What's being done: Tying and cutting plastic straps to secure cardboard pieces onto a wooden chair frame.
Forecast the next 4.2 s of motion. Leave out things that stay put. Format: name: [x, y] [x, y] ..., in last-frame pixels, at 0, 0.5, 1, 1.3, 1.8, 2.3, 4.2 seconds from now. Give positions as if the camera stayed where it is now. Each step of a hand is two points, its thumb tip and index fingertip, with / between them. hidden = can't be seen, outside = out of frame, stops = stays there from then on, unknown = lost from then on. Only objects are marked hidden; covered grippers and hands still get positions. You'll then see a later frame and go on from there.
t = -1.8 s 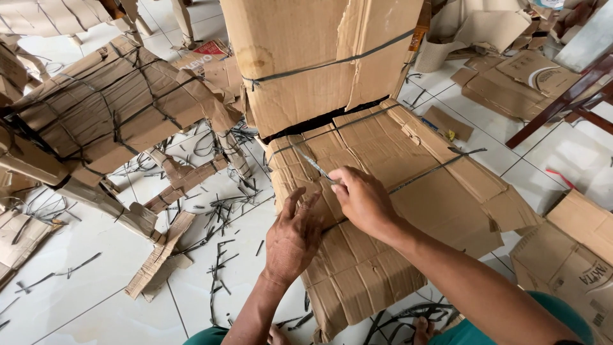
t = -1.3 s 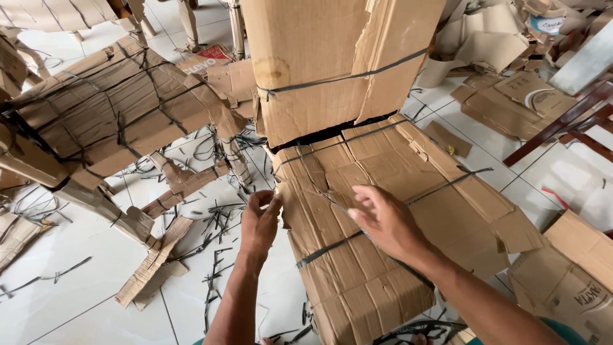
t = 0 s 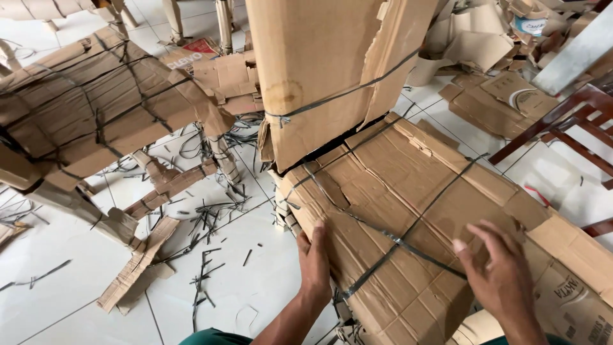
long dark plastic strap: [395, 240] [426, 221] [409, 194] [409, 194] [410, 197] [404, 210] [391, 246]
left hand: [316, 223]/[315, 227] [259, 207]/[266, 204] [264, 179]/[265, 181] [261, 173]/[262, 173] [276, 151]/[276, 135] [274, 167]/[276, 174] [279, 236]/[279, 245]
right hand: [457, 246]/[467, 225] [451, 253]/[457, 256] [432, 219]/[435, 220] [434, 217]/[435, 217] [435, 219]/[434, 226] [435, 226]/[435, 229] outside/[400, 324]

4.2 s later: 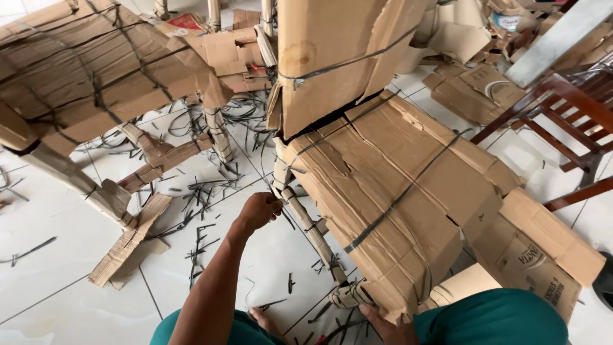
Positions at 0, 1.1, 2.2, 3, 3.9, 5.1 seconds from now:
cardboard-wrapped wooden chair: [366, 153] [358, 130] [375, 137] [406, 155] [410, 155] [405, 157]
long dark plastic strap: [383, 211] [378, 152] [382, 167] [417, 193] [415, 199] [445, 203]
left hand: [279, 202]/[279, 210] [268, 170]/[270, 172] [318, 180]/[321, 174] [338, 168]/[344, 173] [340, 168]/[346, 173] [422, 245]/[430, 253]
right hand: [366, 306]/[388, 284] [442, 219]/[475, 205] [470, 246]/[484, 235] [492, 272]/[499, 268] [346, 218]/[349, 216] [558, 281]/[559, 269]

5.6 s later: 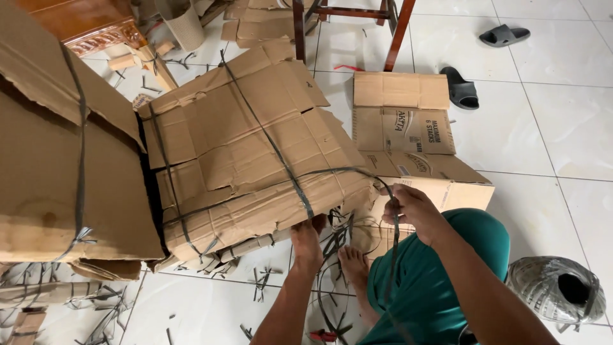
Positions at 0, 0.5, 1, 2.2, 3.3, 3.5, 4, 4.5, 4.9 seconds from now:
cardboard-wrapped wooden chair: [216, 161] [216, 161] [216, 161] [151, 211] [130, 215] stops
long dark plastic strap: [316, 173] [286, 199] [285, 196] [199, 291] [183, 291] [180, 289] [175, 297] [182, 298] [181, 300]
left hand: [312, 216]/[315, 212] [327, 207]/[320, 202] [334, 212]/[324, 207] [153, 324]/[125, 327] [263, 299]/[259, 295] [270, 288]/[265, 287] [272, 307]/[275, 304] [274, 296]/[270, 309] [267, 298]/[260, 319]
right hand: [396, 183]/[384, 189] [355, 178]/[350, 181] [373, 183]/[368, 186] [279, 310]/[286, 318] [289, 295]/[299, 309] [288, 290]/[297, 306] [282, 287]/[295, 299] [277, 291]/[258, 261] [302, 244]/[298, 250]

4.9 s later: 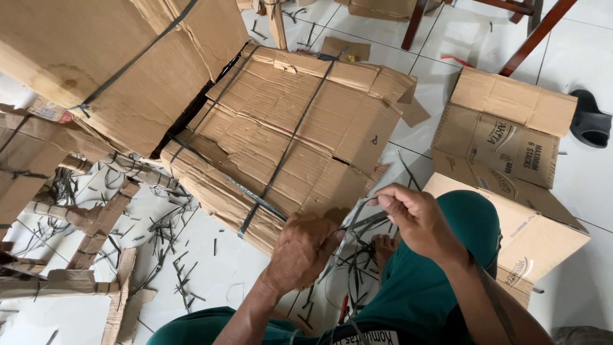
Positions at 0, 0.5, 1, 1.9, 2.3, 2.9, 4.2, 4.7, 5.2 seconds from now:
long dark plastic strap: [268, 207] [265, 201] [261, 201] [259, 201] [260, 192] [269, 186] [270, 188] stops
red utility knife: [343, 309] [343, 309] [343, 309] [393, 257] [429, 221] [379, 238] [349, 199] [397, 202] [366, 189]
left hand: [341, 233]/[326, 248] [337, 225]/[330, 243] [321, 222]/[325, 237] [320, 217]/[326, 240] [333, 205]/[339, 220] [337, 202]/[340, 218] [331, 213]/[336, 231] stops
right hand: [382, 202]/[374, 208] [418, 280]/[414, 283] [563, 227]/[541, 217] [361, 299]/[376, 283] [427, 236]/[424, 218] [380, 257]/[375, 223] [346, 207]/[339, 159] [392, 212]/[385, 165] [361, 201]/[360, 159]

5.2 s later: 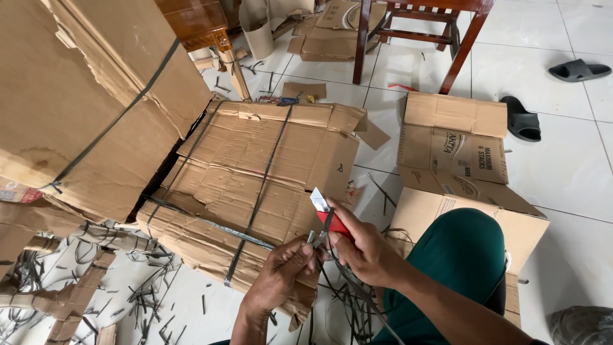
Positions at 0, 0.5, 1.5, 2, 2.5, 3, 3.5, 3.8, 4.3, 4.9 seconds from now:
red utility knife: [333, 222] [316, 222] [335, 214] [328, 220] [346, 234] [347, 232] [345, 229] [353, 231] [476, 184] [354, 329]
left hand: [310, 246]/[313, 269] [313, 242]/[316, 266] [312, 237]/[321, 254] [309, 246]/[321, 263] [316, 245]/[313, 263] [323, 248]/[311, 269] [326, 250]/[316, 268] [328, 251]/[318, 269] [322, 255]/[314, 272] [309, 247]/[321, 258]
right hand: [334, 234]/[326, 195] [325, 237]/[312, 205] [326, 226]/[323, 230] [318, 233]/[316, 240] [337, 241]/[334, 242] [335, 237]/[342, 249] [334, 234]/[332, 242] [341, 231]/[342, 242] [457, 173]/[452, 183] [344, 330]/[342, 313]

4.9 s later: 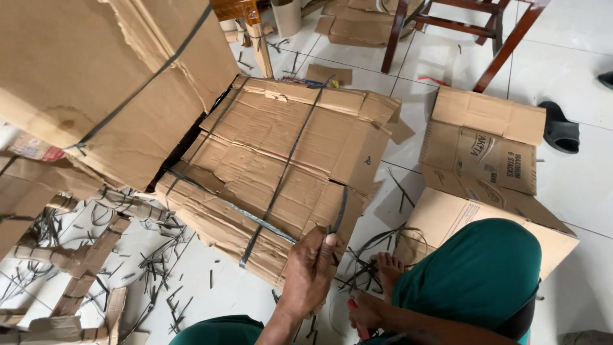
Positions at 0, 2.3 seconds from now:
long dark plastic strap: [266, 225] [276, 188]
red utility knife: [358, 320] [341, 274]
left hand: [333, 236]/[342, 248] [367, 195]/[365, 198]
right hand: [348, 319]/[347, 302] [326, 208]/[330, 207]

